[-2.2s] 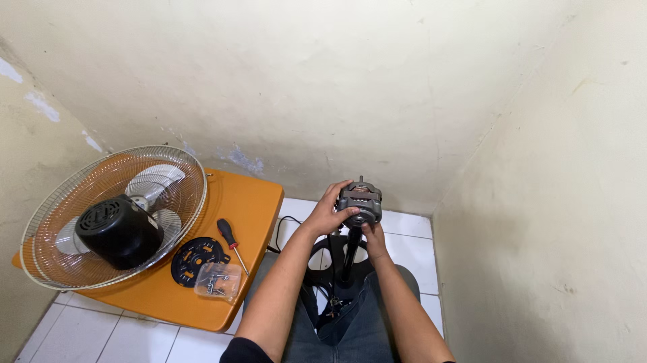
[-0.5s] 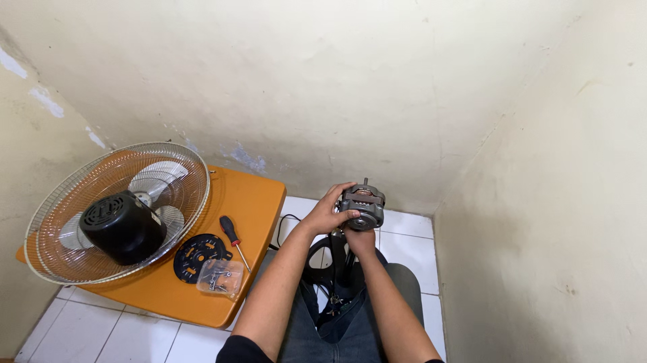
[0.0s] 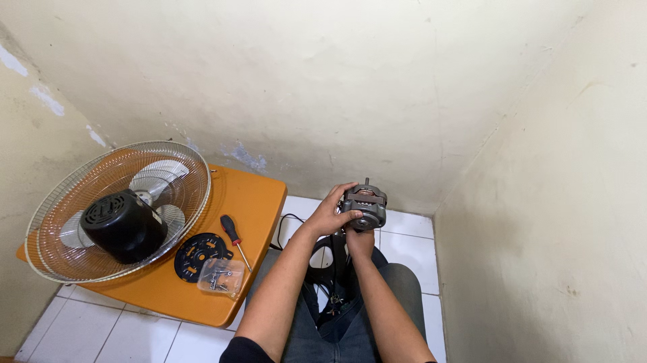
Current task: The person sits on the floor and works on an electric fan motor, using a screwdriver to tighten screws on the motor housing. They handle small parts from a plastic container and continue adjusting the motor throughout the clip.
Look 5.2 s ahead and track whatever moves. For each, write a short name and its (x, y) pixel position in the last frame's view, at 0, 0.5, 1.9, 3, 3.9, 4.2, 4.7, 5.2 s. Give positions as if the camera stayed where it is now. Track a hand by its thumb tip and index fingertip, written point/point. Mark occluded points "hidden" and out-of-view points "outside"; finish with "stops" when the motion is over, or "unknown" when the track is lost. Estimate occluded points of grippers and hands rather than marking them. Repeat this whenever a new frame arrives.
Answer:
right hand: (347, 221)/(353, 218) (350, 214)/(354, 208) (354, 239)/(367, 228) (369, 237)/(373, 221) (371, 190)/(370, 179) (352, 188)/(352, 184) (383, 180)/(366, 180) (392, 186)/(373, 182)

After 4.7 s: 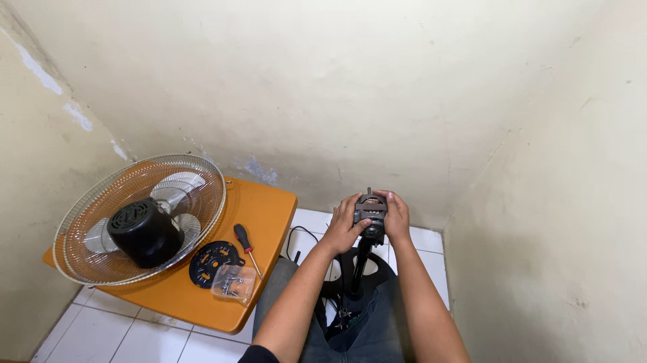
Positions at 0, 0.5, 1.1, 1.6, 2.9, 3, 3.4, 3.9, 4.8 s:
right hand: (390, 192)/(375, 192) (399, 197)/(381, 194) (403, 205)/(386, 193) (395, 201)/(389, 198) (400, 205)/(391, 205) (392, 214)/(390, 204) stops

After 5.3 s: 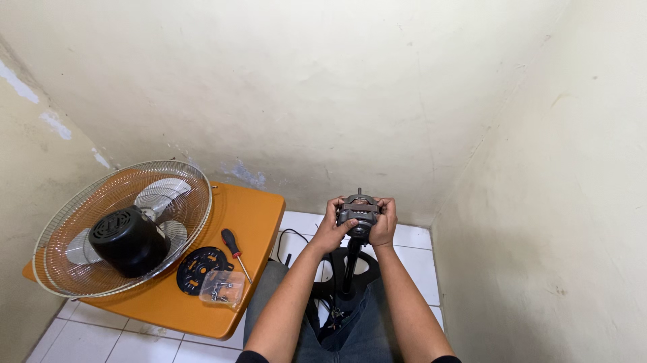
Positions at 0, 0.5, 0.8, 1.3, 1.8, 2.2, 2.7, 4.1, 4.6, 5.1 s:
left hand: (357, 222)/(344, 203) (357, 222)/(342, 201) (356, 225)/(344, 197) (358, 235)/(348, 193) stops
right hand: (380, 215)/(378, 205) (381, 215)/(377, 203) (382, 204)/(377, 199) (359, 196)/(358, 193) (366, 194)/(358, 193) (371, 195)/(360, 193) (372, 195)/(361, 193) (377, 195)/(365, 192) (394, 197)/(368, 194) (398, 194)/(373, 193)

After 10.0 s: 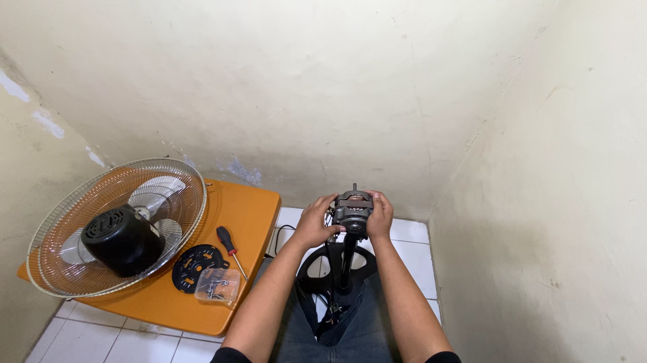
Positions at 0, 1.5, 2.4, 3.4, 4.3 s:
left hand: (345, 233)/(335, 195) (347, 233)/(332, 196) (345, 233)/(335, 194) (317, 215)/(308, 187) (215, 275)/(216, 268)
right hand: (377, 194)/(364, 195) (381, 192)/(365, 194) (383, 195)/(366, 193) (379, 175)/(376, 175) (228, 281)/(223, 274)

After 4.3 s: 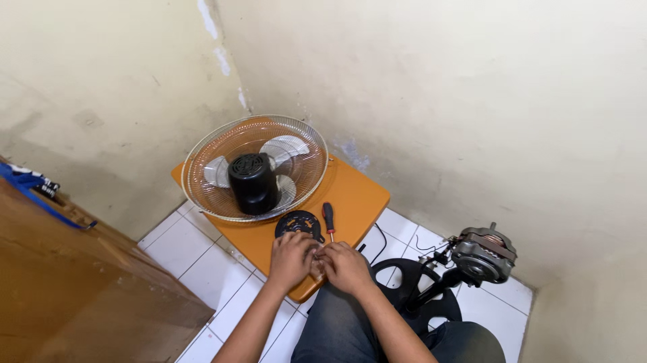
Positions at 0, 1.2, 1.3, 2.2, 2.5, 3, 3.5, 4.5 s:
left hand: (314, 252)/(316, 245) (308, 258)/(302, 254) (304, 253)/(303, 252) (303, 262)/(309, 256) (304, 257)/(311, 254) (310, 263)/(312, 257) (315, 263)/(311, 258) (303, 255)/(308, 249)

